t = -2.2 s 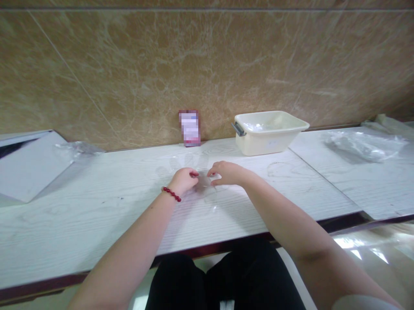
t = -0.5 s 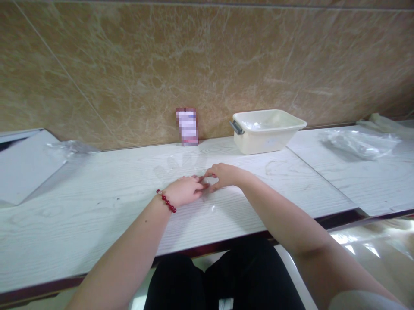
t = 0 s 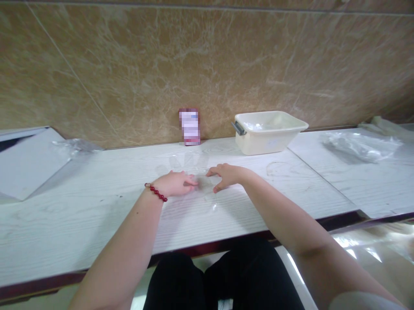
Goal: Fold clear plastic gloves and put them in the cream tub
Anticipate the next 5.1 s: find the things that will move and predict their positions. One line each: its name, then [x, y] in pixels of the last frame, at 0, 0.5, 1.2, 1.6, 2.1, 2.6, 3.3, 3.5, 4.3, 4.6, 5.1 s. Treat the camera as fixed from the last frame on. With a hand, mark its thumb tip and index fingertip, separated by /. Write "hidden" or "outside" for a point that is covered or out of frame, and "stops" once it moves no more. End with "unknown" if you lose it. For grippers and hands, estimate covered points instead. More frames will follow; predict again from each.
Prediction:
clear plastic glove: [195, 184] [187, 186] stops
left hand: [193, 187]/[199, 184] [148, 167]/[150, 168] [161, 168]/[159, 173] [160, 164]/[159, 166] [162, 168]/[157, 171] [163, 161]/[162, 162] [168, 172]/[166, 166] [170, 171]/[168, 167] [177, 173]/[177, 171] stops
right hand: [216, 193]/[208, 176] [215, 191]/[208, 174] [211, 170]/[211, 167] [212, 170]/[211, 167] [212, 170]/[210, 166] [212, 170]/[210, 166] [210, 167]/[208, 162] [206, 162]/[204, 155] [181, 167]/[182, 162] [189, 167]/[183, 165] [182, 169]/[182, 165]

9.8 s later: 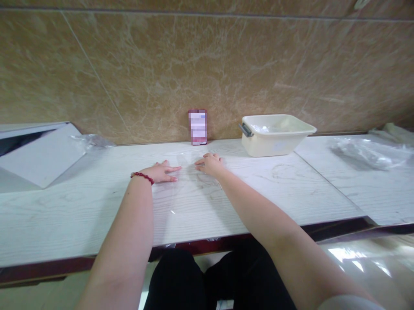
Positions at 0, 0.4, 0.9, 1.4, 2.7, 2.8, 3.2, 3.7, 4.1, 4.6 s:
clear plastic glove: [193, 183] [194, 183] [198, 176] [199, 175] [198, 186] [198, 188] [196, 196] [192, 202] [195, 204] [197, 191]
left hand: [177, 179]/[177, 168] [178, 176]/[178, 166] [206, 192]/[202, 179] [204, 192]/[199, 183] [177, 209]/[179, 208] [179, 207]/[181, 207] [174, 207]/[180, 202] [173, 235]/[178, 211] [174, 221]/[180, 219] [179, 189]/[179, 191]
right hand: [196, 168]/[196, 164] [196, 166]/[197, 162] [205, 156]/[204, 156] [207, 155]/[206, 156] [233, 210]/[228, 203] [232, 212]/[227, 203] [225, 220]/[216, 191] [218, 220]/[203, 215] [219, 220]/[213, 218] [213, 185]/[214, 185]

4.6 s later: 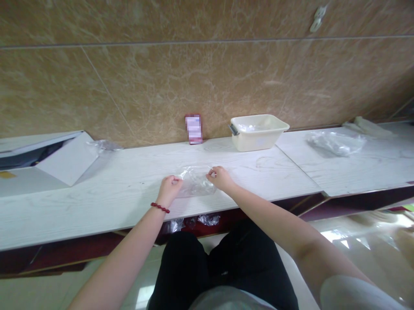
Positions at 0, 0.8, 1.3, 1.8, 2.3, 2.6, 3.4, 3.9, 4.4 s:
clear plastic glove: [195, 181] [195, 180] [195, 181] [191, 183] [189, 184] [188, 185] [188, 184] [194, 184] [195, 183]
left hand: [181, 180]/[181, 182] [182, 181]/[183, 174] [184, 181]/[186, 174] [178, 180]/[177, 173] [178, 189]/[175, 182] [176, 195]/[178, 187] [174, 176]/[174, 172] [191, 182]/[192, 175] [184, 188]/[180, 177]
right hand: [208, 176]/[209, 176] [210, 175]/[206, 167] [208, 177]/[206, 173] [196, 180]/[197, 172] [192, 188]/[195, 176] [192, 190]/[194, 176] unknown

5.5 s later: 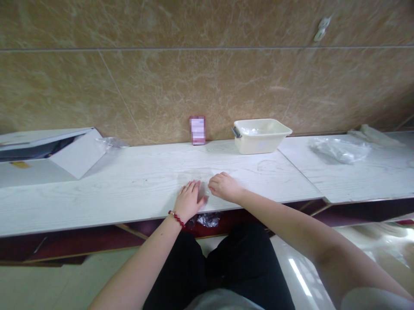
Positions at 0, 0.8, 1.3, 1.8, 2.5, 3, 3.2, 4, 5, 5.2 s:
clear plastic glove: [200, 183] [203, 183] [206, 159] [201, 163] [204, 162] stops
left hand: [207, 197]/[200, 182] [204, 193]/[203, 181] [195, 155]/[203, 153] [194, 154]/[198, 151] [195, 160]/[197, 152] [196, 160]/[198, 156] stops

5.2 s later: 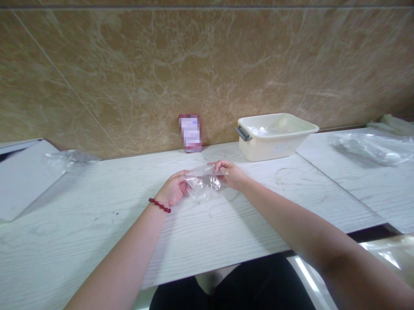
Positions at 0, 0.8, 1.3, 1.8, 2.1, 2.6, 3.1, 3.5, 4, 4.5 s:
clear plastic glove: [203, 181] [196, 169] [197, 168] [198, 170] [198, 169] [198, 170] [204, 174] [202, 180] [201, 181] [198, 180]
left hand: [191, 178]/[194, 173] [185, 168]/[186, 162] [185, 169]/[186, 162] [186, 170]/[186, 162] [187, 170]/[187, 162] [191, 175]/[190, 162] [196, 184]/[196, 168] [195, 182]/[196, 175] [195, 187]/[195, 174] [191, 188]/[191, 166]
right hand: [214, 171]/[217, 171] [207, 176]/[211, 167] [209, 173]/[212, 164] [209, 172]/[212, 164] [210, 169]/[211, 164] [212, 167]/[213, 163] [212, 171]/[216, 164] [215, 177]/[215, 165] [216, 175]/[213, 173] [216, 176]/[213, 175]

